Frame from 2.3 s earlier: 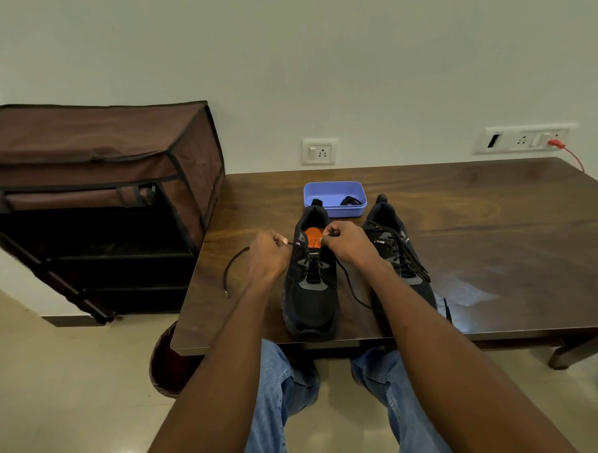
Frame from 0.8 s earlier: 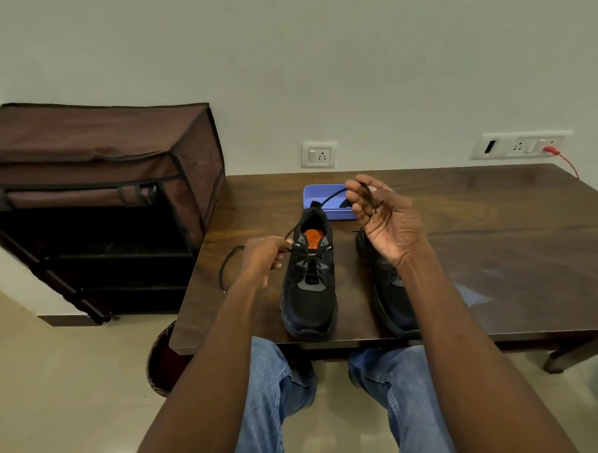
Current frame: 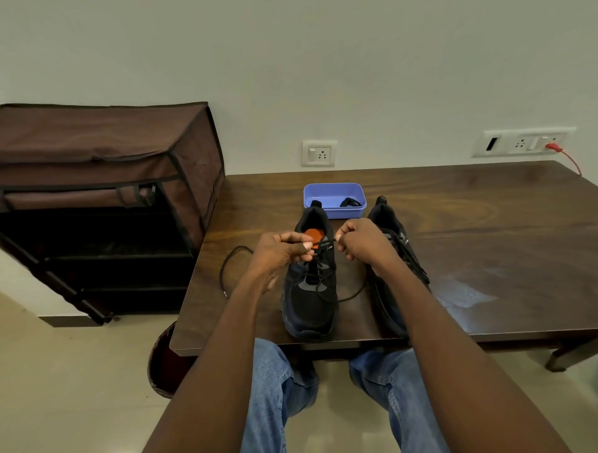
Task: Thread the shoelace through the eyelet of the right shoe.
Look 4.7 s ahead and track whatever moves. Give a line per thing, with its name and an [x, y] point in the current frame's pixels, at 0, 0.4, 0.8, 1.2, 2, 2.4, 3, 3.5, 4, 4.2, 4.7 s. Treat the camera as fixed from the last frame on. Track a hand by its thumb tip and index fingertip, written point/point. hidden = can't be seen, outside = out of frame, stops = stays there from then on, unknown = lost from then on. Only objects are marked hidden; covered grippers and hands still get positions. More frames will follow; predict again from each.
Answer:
black shoelace: [314, 251] [311, 251] [308, 253] [309, 253] [307, 248] [293, 244] [294, 245] [298, 250] [294, 250] [294, 253] [296, 263]
left hand: [309, 248]/[310, 243] [305, 237]/[302, 233] [286, 242]/[292, 241] [299, 245]/[302, 243] [290, 235]/[296, 238] [212, 220]/[210, 219] [224, 226]/[227, 216] [284, 241]/[292, 245] [279, 257]/[273, 227] [285, 259]/[282, 268] [304, 300]/[315, 303]
right hand: [344, 237]/[338, 243] [313, 244]/[307, 242] [322, 235]/[315, 236] [317, 241]/[308, 247] [318, 230]/[314, 241] [324, 229]/[325, 243] [328, 236]/[324, 246] [322, 233]/[318, 243] [322, 233]/[317, 239] [322, 234]/[318, 240] [301, 259]/[304, 258]

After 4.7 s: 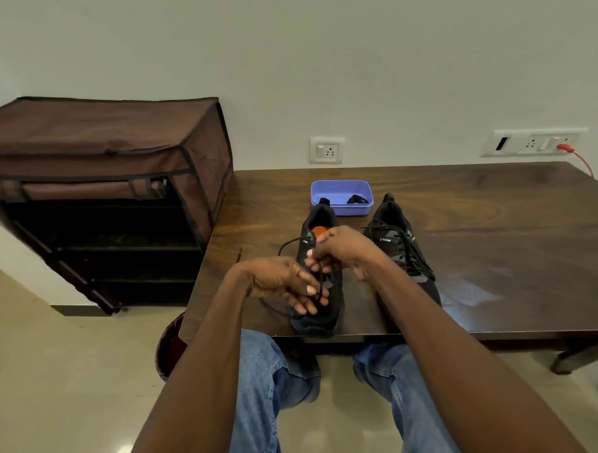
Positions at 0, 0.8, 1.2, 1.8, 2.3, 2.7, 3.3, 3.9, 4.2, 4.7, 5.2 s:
black shoelace: [304, 257] [310, 235] [318, 246] [318, 243] [320, 246] [325, 249] [325, 250] [322, 249] [331, 242] [325, 247] [331, 243]
left hand: [311, 293]/[321, 297] [274, 235]/[278, 243] [319, 238]/[323, 229] [305, 234]/[311, 225] [320, 227]/[327, 225] [318, 233]/[318, 232] [321, 239]/[324, 238] [327, 252]/[325, 233] [329, 250]/[318, 235] [329, 251]/[318, 233] [328, 251]/[313, 228]
right hand: [308, 253]/[312, 253] [374, 207]/[366, 201] [322, 222]/[327, 228] [337, 234]/[326, 235] [330, 226]/[332, 223] [344, 235]/[344, 237] [332, 248]/[334, 248] [330, 236]/[331, 244] [378, 219]/[378, 223] [333, 241]/[331, 241] [367, 221]/[370, 212]

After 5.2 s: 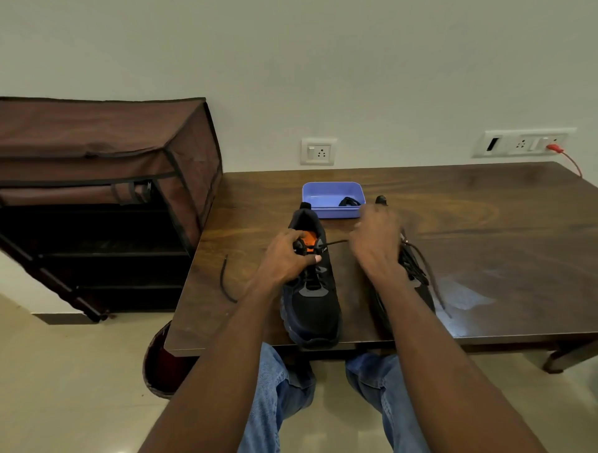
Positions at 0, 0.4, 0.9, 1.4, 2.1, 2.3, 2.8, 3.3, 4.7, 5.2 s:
black shoelace: [322, 248] [310, 253] [313, 252] [315, 254] [318, 250] [310, 247] [312, 251] stops
left hand: [319, 256]/[305, 233] [291, 246]/[291, 256] [301, 245]/[290, 257] [316, 246]/[318, 227] [314, 248]/[322, 243] [298, 240]/[310, 235] [300, 243]/[312, 245] [293, 224]/[301, 241] [300, 244]/[298, 243] [293, 249]/[290, 259]
right hand: [360, 225]/[363, 216] [329, 246]/[331, 253] [334, 241]/[342, 248] [320, 237]/[317, 247] [346, 226]/[350, 224] [313, 236]/[317, 206] [321, 232]/[317, 237] [311, 231]/[317, 228] [322, 246]/[322, 251] [335, 248]/[340, 254]

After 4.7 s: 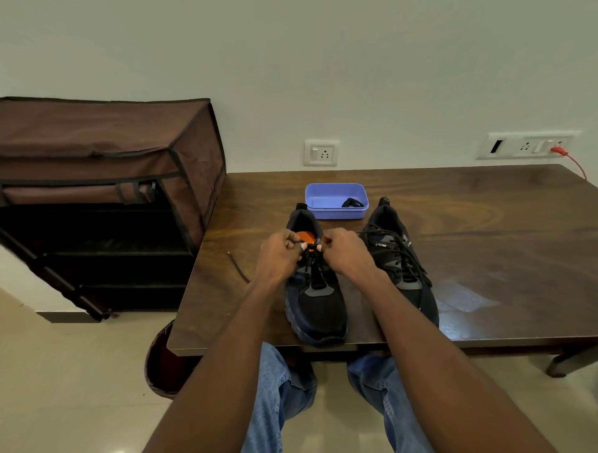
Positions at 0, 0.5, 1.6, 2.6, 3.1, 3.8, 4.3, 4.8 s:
left hand: [303, 244]/[300, 243] [296, 249]/[293, 259] [312, 227]/[316, 223] [302, 241]/[306, 224] [299, 237]/[302, 225] [301, 231]/[300, 229] [303, 237]/[307, 229] [312, 237]/[315, 235]
right hand: [325, 247]/[325, 252] [338, 248]/[343, 255] [318, 225]/[310, 231] [305, 257]/[312, 250] [319, 256]/[328, 255] [325, 231]/[316, 232] [326, 234]/[312, 224] [318, 240]/[314, 235]

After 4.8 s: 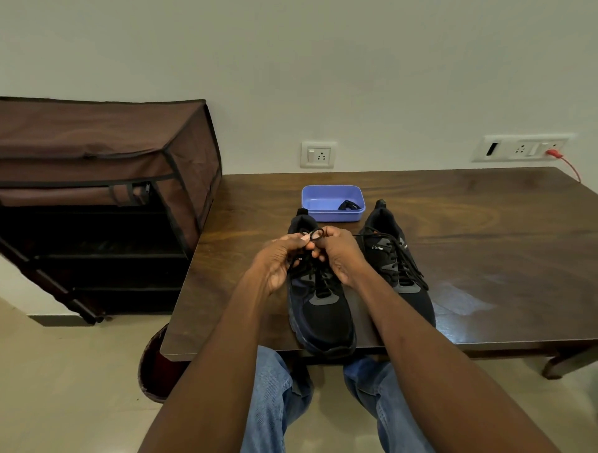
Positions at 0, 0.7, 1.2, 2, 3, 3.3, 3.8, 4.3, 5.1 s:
black sneaker with orange insole: [320, 287] [320, 287] [320, 287] [320, 287] [320, 287] [320, 287] [320, 287] [310, 287] [230, 282]
black shoelace: [312, 247] [308, 248] [309, 247] [313, 251] [314, 260] [316, 261] [222, 265] stops
left hand: [308, 241]/[311, 238] [306, 233]/[305, 240] [301, 236]/[309, 240] [304, 233]/[311, 246] [292, 230]/[298, 244] [289, 230]/[295, 241] [323, 238]/[270, 234] [328, 267]/[282, 254] [251, 265]/[218, 249]
right hand: [314, 243]/[310, 238] [310, 245]/[311, 242] [315, 239]/[312, 241] [317, 236]/[318, 241] [337, 276]/[341, 275] [346, 289]/[352, 291] [350, 279]/[353, 284] [348, 256]/[349, 259] [309, 262]/[310, 266]

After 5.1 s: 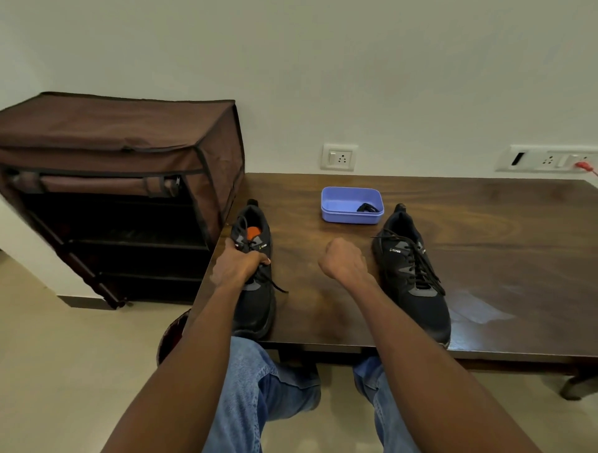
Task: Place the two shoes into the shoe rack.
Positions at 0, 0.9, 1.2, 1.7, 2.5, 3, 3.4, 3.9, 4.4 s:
black sneaker with orange insole: [413, 276] [413, 276] [410, 279] [357, 272] [334, 284] stops
black shoelace: [416, 259] [416, 259] [416, 259] [416, 259] [336, 254] [342, 255] [341, 248] stops
left hand: [271, 259]/[239, 243] [343, 259]/[331, 253] [338, 259]/[329, 261] [316, 250]/[319, 251] [317, 247]/[311, 238] [309, 236]/[315, 233] [252, 226]/[253, 216] [315, 246]/[322, 236] [267, 224]/[269, 217]
right hand: [327, 260]/[328, 264] [377, 247]/[419, 221] [377, 267]/[417, 263] [334, 250]/[369, 250] [331, 263]/[347, 265] [356, 242]/[354, 248] [418, 239]/[412, 242] [339, 258]/[343, 252] [400, 245]/[396, 252]

